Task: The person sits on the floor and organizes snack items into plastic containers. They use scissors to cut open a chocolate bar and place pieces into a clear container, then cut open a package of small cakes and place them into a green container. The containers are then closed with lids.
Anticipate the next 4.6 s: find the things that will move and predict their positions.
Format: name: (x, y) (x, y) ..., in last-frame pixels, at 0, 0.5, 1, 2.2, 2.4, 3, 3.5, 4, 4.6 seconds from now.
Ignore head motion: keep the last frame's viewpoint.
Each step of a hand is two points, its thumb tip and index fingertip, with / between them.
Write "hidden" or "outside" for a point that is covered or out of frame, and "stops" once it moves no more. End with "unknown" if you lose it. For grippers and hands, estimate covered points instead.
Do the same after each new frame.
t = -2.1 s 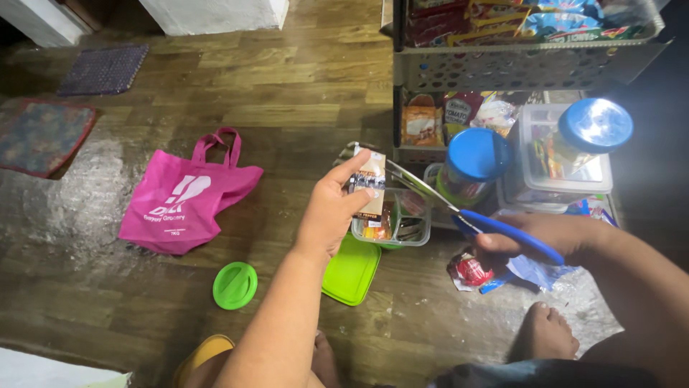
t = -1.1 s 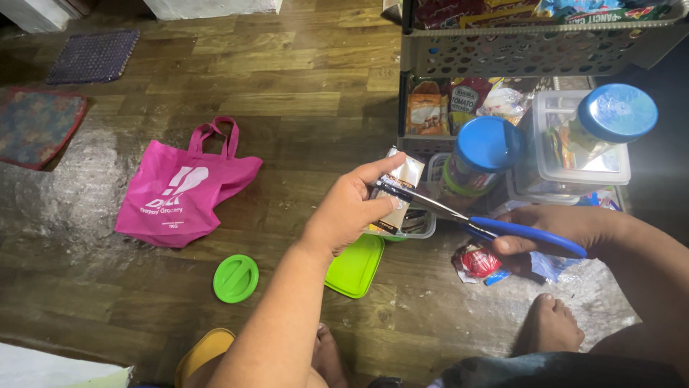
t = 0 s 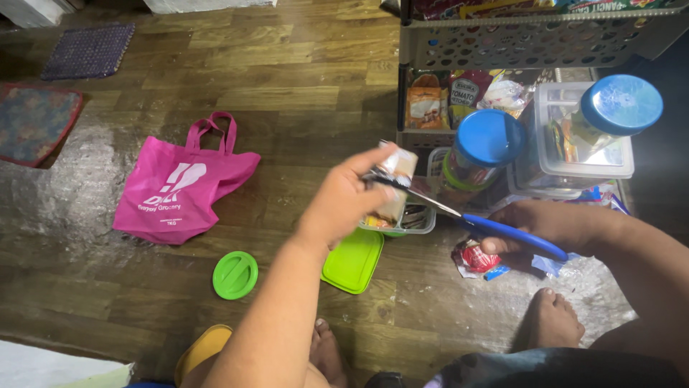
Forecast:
blue-handled scissors: (465, 219) (483, 161) (474, 164) (473, 181) (468, 187) (466, 212) (459, 223) stops
strip of black and beige sachets: (394, 185) (367, 191) (367, 191) (349, 166) (355, 164) (361, 178) (386, 190) stops
left hand: (393, 194)/(396, 147) (392, 195)/(388, 181) (414, 208)/(416, 198) (339, 174)/(330, 148) (352, 176)/(343, 145) (365, 188)/(364, 146) (382, 212)/(398, 163) stops
right hand: (486, 249)/(506, 257) (478, 183)/(489, 213) (469, 190)/(486, 219) (468, 211)/(483, 237) (470, 218)/(483, 239) (491, 240)/(491, 254) (486, 249)/(489, 258) (483, 252)/(495, 260) (481, 254)/(498, 260)

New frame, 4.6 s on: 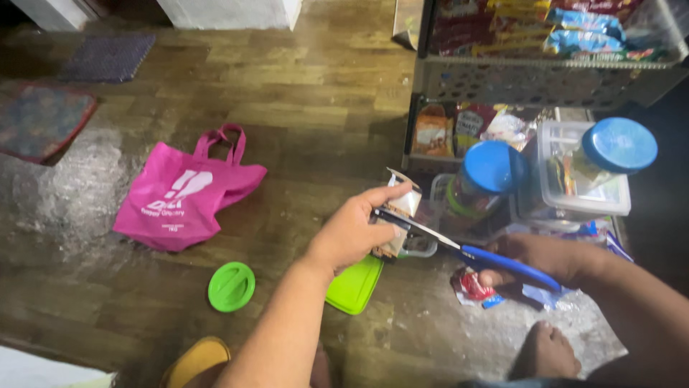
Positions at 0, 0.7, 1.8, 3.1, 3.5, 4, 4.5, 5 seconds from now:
blue-handled scissors: (463, 250) (465, 251) (470, 211) (480, 203) (518, 230) (466, 254) (452, 262) (451, 267)
strip of black and beige sachets: (398, 216) (401, 218) (381, 203) (387, 212) (401, 190) (381, 184) (393, 203) (398, 209)
left hand: (396, 232)/(412, 187) (402, 232)/(415, 190) (383, 203)/(380, 188) (391, 211)/(389, 203) (406, 207)/(391, 171) (381, 210)/(384, 174) (380, 225)/(397, 188) (385, 230)/(404, 196)
right hand: (484, 279)/(499, 286) (484, 280)/(501, 289) (471, 238)/(491, 262) (476, 230)/(496, 258) (514, 270)/(515, 284) (478, 283)/(472, 303) (473, 289)/(472, 309) (467, 295)/(480, 311)

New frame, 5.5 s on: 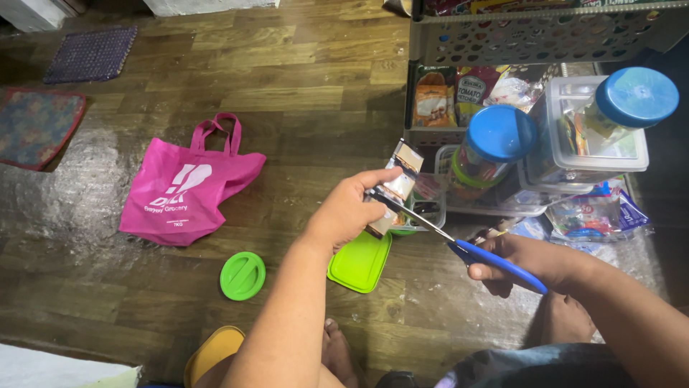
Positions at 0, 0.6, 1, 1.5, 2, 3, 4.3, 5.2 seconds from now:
blue-handled scissors: (455, 242) (455, 244) (453, 244) (456, 237) (491, 218) (496, 218) (459, 223) (451, 249)
strip of black and beige sachets: (396, 186) (405, 193) (405, 193) (379, 192) (418, 205) (414, 212) (363, 196) (393, 207)
left hand: (386, 212)/(403, 174) (392, 219)/(411, 180) (394, 221)/(412, 183) (371, 192)/(378, 168) (405, 206)/(406, 194) (415, 217)/(416, 213) (364, 208)/(365, 176) (386, 225)/(402, 190)
right hand: (472, 272)/(494, 285) (469, 274)/(491, 287) (466, 276)/(488, 287) (460, 264)/(486, 279) (490, 248)/(501, 269) (495, 247)/(504, 267) (468, 253)/(470, 274) (471, 274)/(483, 291)

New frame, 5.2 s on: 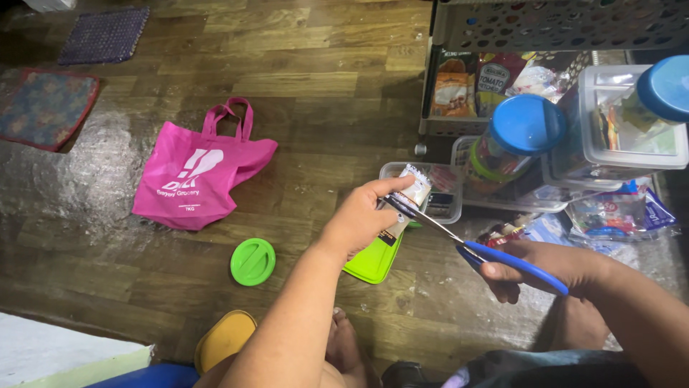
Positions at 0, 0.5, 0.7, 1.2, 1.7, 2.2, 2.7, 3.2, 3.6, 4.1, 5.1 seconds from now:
blue-handled scissors: (464, 244) (467, 244) (466, 245) (464, 246) (486, 270) (499, 270) (490, 263) (490, 264) (490, 263) (487, 262) (484, 265)
strip of black and beige sachets: (406, 198) (411, 202) (409, 203) (408, 207) (411, 189) (442, 189) (429, 199) stops
left hand: (398, 217)/(416, 182) (401, 219)/(420, 181) (402, 219)/(419, 181) (401, 223)/(418, 184) (407, 191)/(408, 172) (438, 197)/(440, 188) (425, 203)/(429, 193) (431, 208)/(431, 199) (422, 196)/(420, 183) (426, 204)/(425, 198) (424, 207)/(425, 205)
right hand: (485, 270)/(496, 288) (484, 271)/(508, 293) (483, 273)/(515, 296) (480, 276)/(510, 294) (487, 294)/(518, 302) (501, 299)/(525, 302) (495, 292)/(522, 294) (492, 294)/(523, 297) stops

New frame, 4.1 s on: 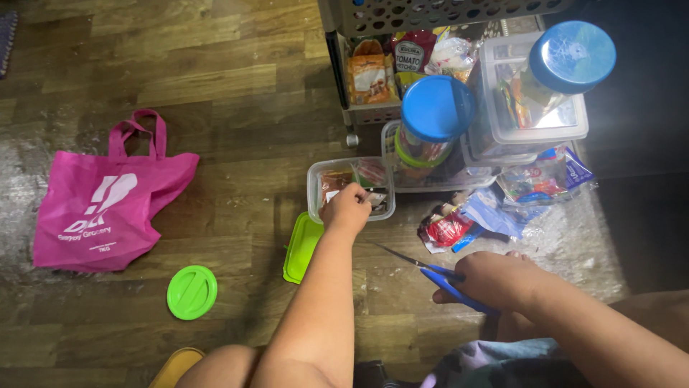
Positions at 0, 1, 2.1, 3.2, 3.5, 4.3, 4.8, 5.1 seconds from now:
blue-handled scissors: (426, 267) (424, 272) (411, 201) (273, 237) (274, 249) stops
lime green rectangular lid: (304, 249) (304, 249) (304, 249) (304, 249) (304, 249) (324, 260) (331, 256) (319, 253)
left hand: (367, 205)/(365, 200) (365, 209)/(367, 207) (392, 199)/(394, 188) (277, 236)/(262, 229) (305, 241)/(286, 234) (302, 262)/(298, 263) (314, 258)/(311, 263) (309, 253)/(302, 254)
right hand: (436, 301)/(467, 295) (434, 304)/(467, 295) (406, 243)/(420, 246) (429, 234)/(413, 242) (417, 234)/(403, 245) (418, 237)/(400, 251) (428, 236)/(401, 246) (410, 247)/(400, 257)

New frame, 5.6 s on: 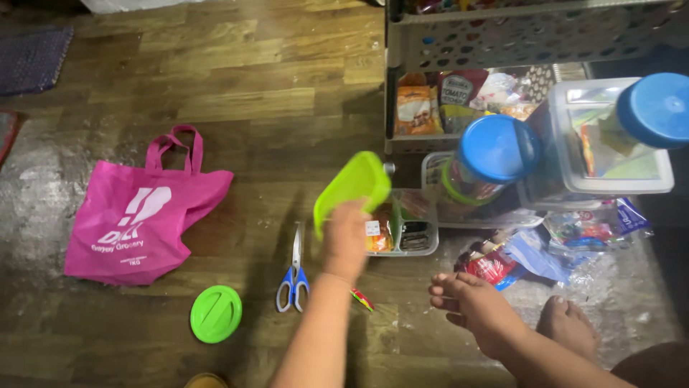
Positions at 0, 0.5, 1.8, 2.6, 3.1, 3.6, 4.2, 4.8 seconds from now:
clear divided plastic container: (399, 223) (399, 223) (432, 216) (470, 248) (454, 180) (435, 210) (461, 207) (463, 205)
lime green rectangular lid: (352, 194) (403, 221) (441, 207) (483, 245) (467, 164) (446, 200) (479, 192) (475, 193)
left hand: (363, 216)/(365, 201) (375, 223)/(361, 202) (339, 194)/(338, 180) (381, 190)/(398, 190) (387, 194)/(393, 184) (349, 176)/(381, 187) (380, 177)/(403, 182) (398, 207)/(410, 201)
right hand: (446, 281)/(437, 283) (459, 235)/(455, 238) (509, 178)/(460, 181) (570, 168)/(499, 182) (532, 189)/(485, 190) (504, 234)/(468, 204) (570, 155)/(512, 157) (508, 223)/(466, 211)

